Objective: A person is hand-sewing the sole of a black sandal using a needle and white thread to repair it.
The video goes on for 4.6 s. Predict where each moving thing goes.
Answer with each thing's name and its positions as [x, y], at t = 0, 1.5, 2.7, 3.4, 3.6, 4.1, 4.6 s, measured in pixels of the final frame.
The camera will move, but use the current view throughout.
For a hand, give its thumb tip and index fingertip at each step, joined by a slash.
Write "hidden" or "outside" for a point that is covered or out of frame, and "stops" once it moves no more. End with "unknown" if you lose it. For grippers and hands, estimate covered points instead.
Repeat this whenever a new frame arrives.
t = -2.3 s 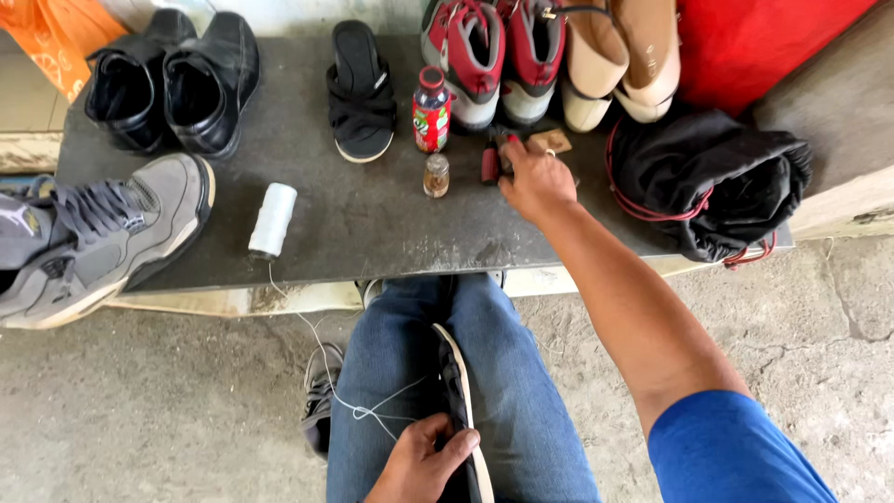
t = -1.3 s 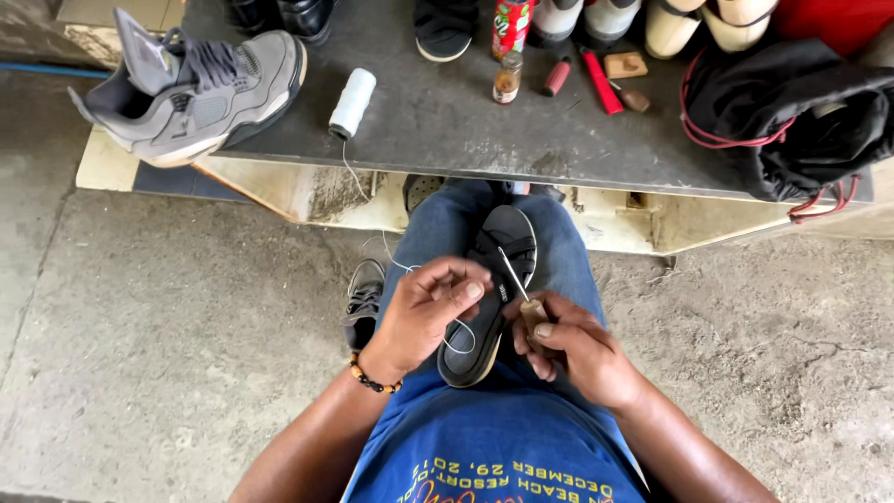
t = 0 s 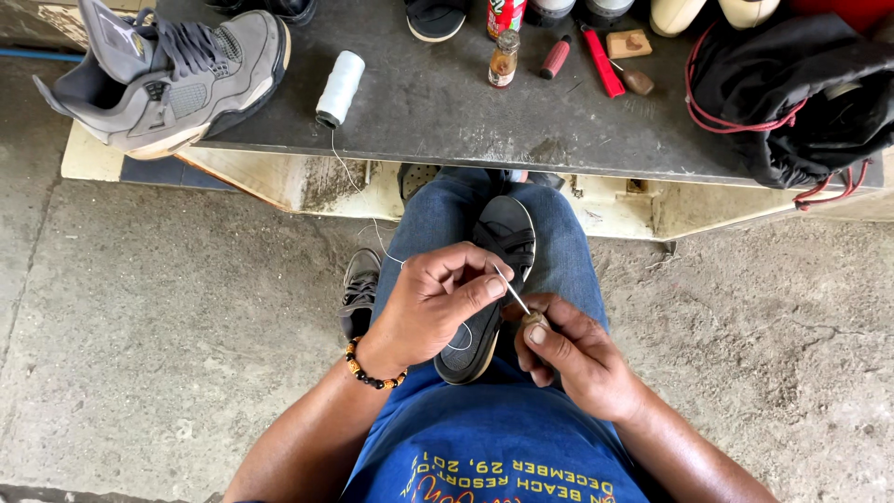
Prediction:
black sandal with cream sole: [486, 291] [485, 263] [490, 282] [500, 276] [500, 276] [493, 263] [508, 275]
wooden-handled sewing awl: [534, 324] [605, 209] [619, 207] [587, 262] [584, 264] [575, 297] [555, 324]
strand of white thread: [391, 257] [412, 261] stops
left hand: [503, 283]/[507, 280] [549, 260]/[556, 254] [547, 250]/[556, 242] [581, 208]/[585, 208] [576, 203]/[579, 206] [508, 344]/[484, 306] [509, 321]/[492, 303]
right hand: [533, 328]/[506, 311] [596, 202]/[588, 189] [609, 203]/[611, 187] [602, 245]/[573, 236] [591, 253]/[570, 239] [567, 293]/[551, 303] [548, 311]/[533, 327]

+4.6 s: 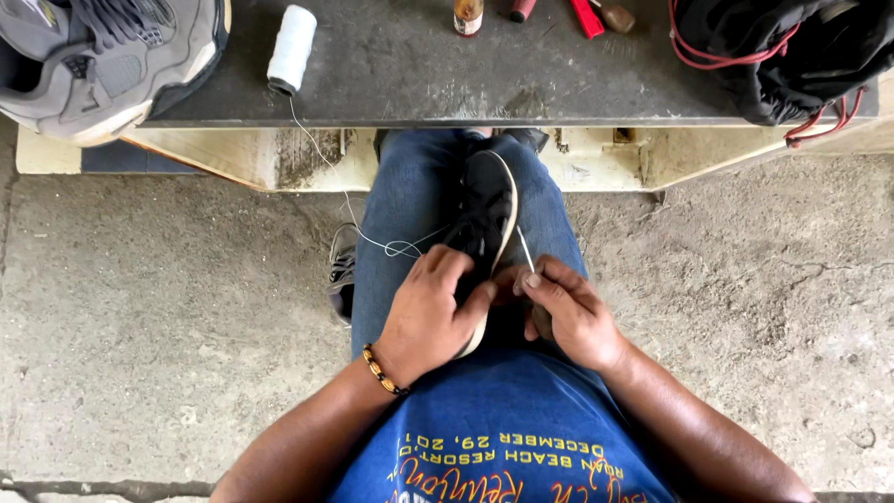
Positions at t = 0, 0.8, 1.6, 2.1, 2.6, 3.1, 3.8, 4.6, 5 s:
black sandal with cream sole: [485, 245] [474, 270] stops
wooden-handled sewing awl: [538, 291] [533, 307] [534, 309] [537, 316] [525, 314] [517, 312] [533, 310] [518, 309] [510, 312]
left hand: [490, 291]/[471, 274] [464, 309]/[463, 287] [469, 313]/[465, 293] [479, 322]/[477, 308] [478, 324]/[471, 308] [472, 319]/[468, 304] [480, 324]/[480, 301] [471, 318]/[475, 301] [470, 317]/[474, 301]
right hand: [530, 277]/[516, 295] [527, 313]/[503, 288] [536, 315]/[506, 296] [551, 321]/[510, 309] [534, 316]/[497, 310] [518, 315]/[491, 311] [537, 318]/[507, 305] [512, 326]/[494, 315] [511, 314]/[501, 312]

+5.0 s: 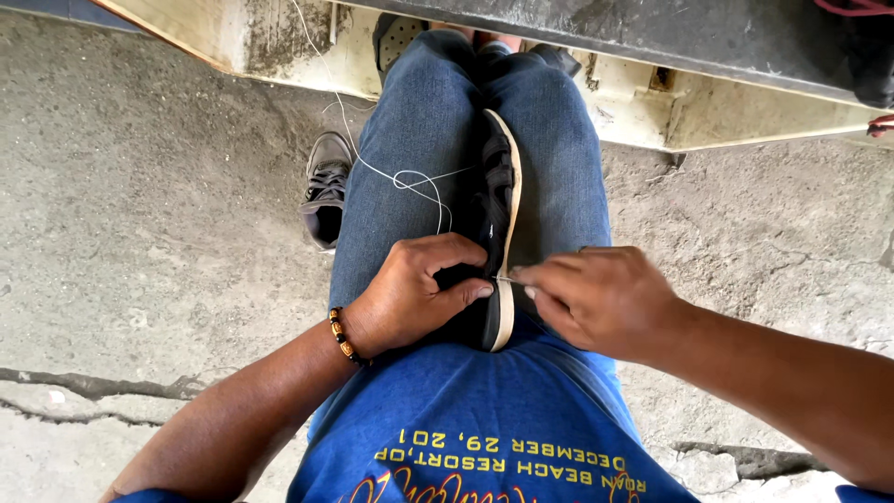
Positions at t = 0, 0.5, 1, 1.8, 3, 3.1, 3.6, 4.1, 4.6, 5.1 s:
black sandal with cream sole: [499, 231] [497, 230] [506, 226] [506, 222] [507, 221] [507, 220] [500, 224] [498, 219] [498, 212] [492, 213]
wooden-handled sewing awl: [534, 284] [534, 284] [554, 275] [578, 264] [548, 271] [549, 270] [555, 274] [572, 265] [696, 242] [602, 285]
strand of white thread: [400, 179] [400, 179] [400, 179] [413, 185] [426, 199] [428, 198] [435, 203] [435, 202] [563, 240] [547, 255]
left hand: [485, 282]/[492, 264] [485, 284]/[492, 266] [489, 286]/[497, 254] [410, 208]/[414, 196] [496, 281]/[500, 257] [494, 290]/[501, 260] [481, 292]/[489, 286] [485, 286]/[490, 279] [533, 339]/[530, 245] [535, 345]/[525, 250]
right hand: [535, 287]/[521, 282] [525, 289]/[521, 280] [546, 274]/[535, 276] [553, 264]/[548, 260] [533, 281]/[545, 274] [534, 278]/[543, 271] [523, 278]/[563, 278] [522, 278]/[584, 277] [654, 218]/[689, 265] [571, 283]/[556, 266]

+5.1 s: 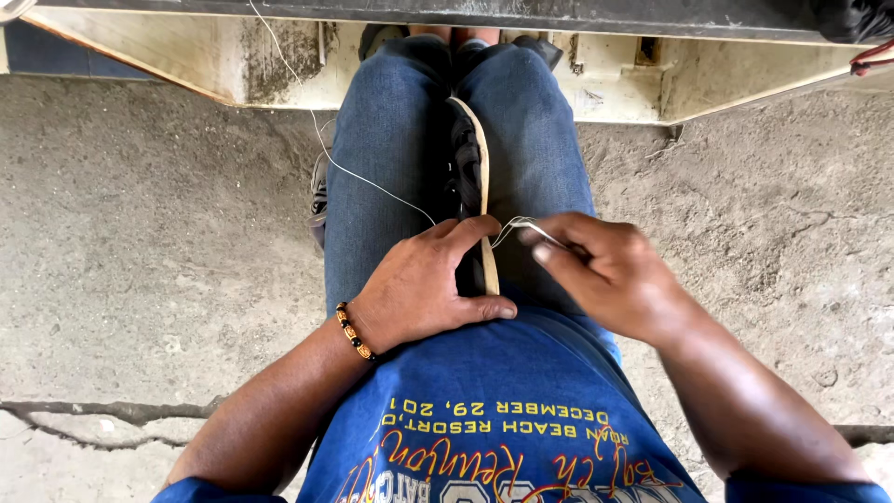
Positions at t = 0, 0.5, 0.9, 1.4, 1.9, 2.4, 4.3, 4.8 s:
wooden-handled sewing awl: [570, 250] [570, 220] [581, 215] [537, 233] [557, 227] [518, 236] [513, 229] [549, 252]
strand of white thread: [514, 226] [522, 222] [544, 203] [505, 219] [519, 212] [493, 216] [237, 209] [505, 222]
left hand: [514, 315]/[498, 228] [509, 309]/[493, 202] [497, 293]/[468, 180] [343, 15]/outside outside outside unknown
right hand: [540, 251]/[526, 237] [561, 214]/[565, 216] [560, 220]/[560, 180] [523, 244]/[518, 208] [531, 228]/[524, 196] [490, 240]/[478, 207] [487, 237]/[481, 203] [521, 249]/[512, 213]

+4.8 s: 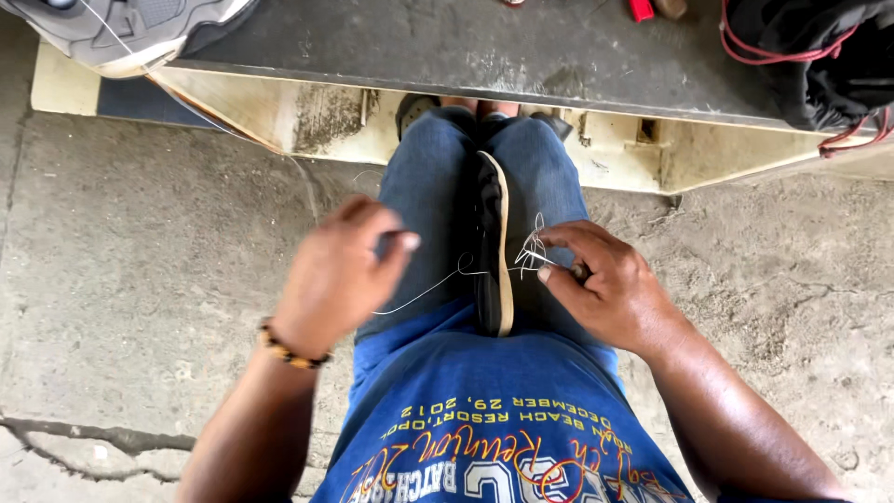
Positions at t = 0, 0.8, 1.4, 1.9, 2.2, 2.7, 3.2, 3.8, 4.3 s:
black sandal with cream sole: [492, 245] [492, 245] [492, 245] [492, 245] [496, 233] [487, 238] [491, 241] [397, 161] [477, 225]
wooden-handled sewing awl: [570, 271] [623, 300] [625, 273] [551, 258] [574, 240] [566, 248] [652, 201] [653, 218] [547, 239]
strand of white thread: [529, 251] [545, 267] [560, 166] [476, 269] [531, 253] [523, 251] [550, 196] [529, 202] [382, 229]
left hand: [407, 242]/[392, 237] [526, 199]/[530, 198] [558, 77]/[560, 81] [511, 221]/[502, 164] [526, 311]/[520, 233] [528, 302]/[508, 256] [524, 306]/[504, 261] [451, 247]/[422, 192] [515, 286]/[495, 234]
right hand: [546, 267]/[539, 237] [582, 303]/[576, 292] [603, 274]/[594, 256] [535, 264]/[521, 229] [563, 241]/[569, 240] [550, 252]/[541, 220] [638, 198]/[632, 187] [632, 227]/[642, 214] [527, 253]/[511, 208]

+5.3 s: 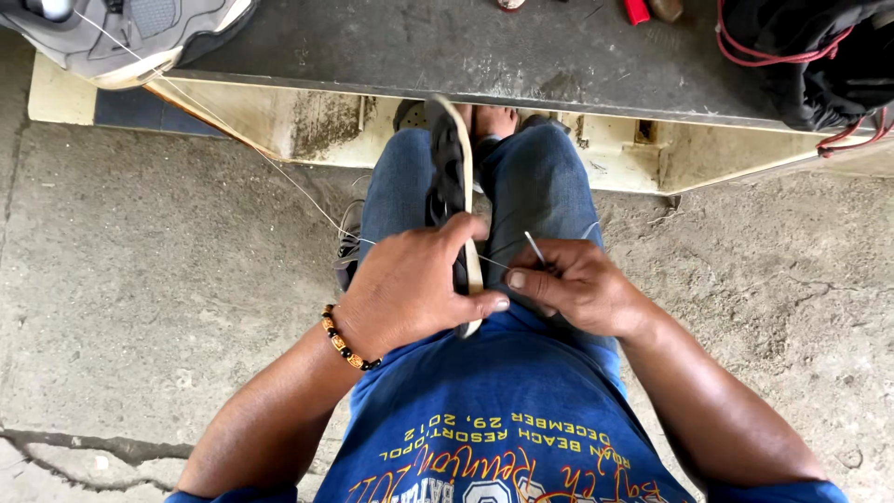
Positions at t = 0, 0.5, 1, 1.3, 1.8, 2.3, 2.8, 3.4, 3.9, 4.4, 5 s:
black sandal with cream sole: [453, 212] [495, 245] [489, 252] [489, 252] [489, 252] [489, 252] [480, 249] [479, 256] [533, 254] stops
wooden-handled sewing awl: [545, 265] [686, 181] [539, 264] [544, 267] [547, 266] [560, 234] [578, 237] [593, 229] [618, 218] [617, 206] [644, 206]
strand of white thread: [494, 263] [564, 241] [338, 206] [309, 178] [276, 203] [453, 273] [525, 262] [537, 260] [564, 217] [557, 202] [501, 149]
left hand: [502, 300]/[487, 237] [514, 311]/[507, 240] [138, 94]/[146, 83] outside outside [297, 246]/[310, 184] [516, 291]/[502, 254] [523, 299]/[514, 234] [539, 223]/[555, 176] [530, 204]/[548, 160] [437, 128]/[447, 93]
right hand: [512, 276]/[505, 276] [664, 174]/[669, 138] [514, 270]/[520, 268] [517, 277]/[521, 286] [521, 274]/[524, 285] [546, 240]/[530, 220] [556, 244]/[541, 233] [570, 238]/[559, 232] [587, 222]/[569, 213] [583, 208]/[569, 197] [603, 202]/[587, 193]

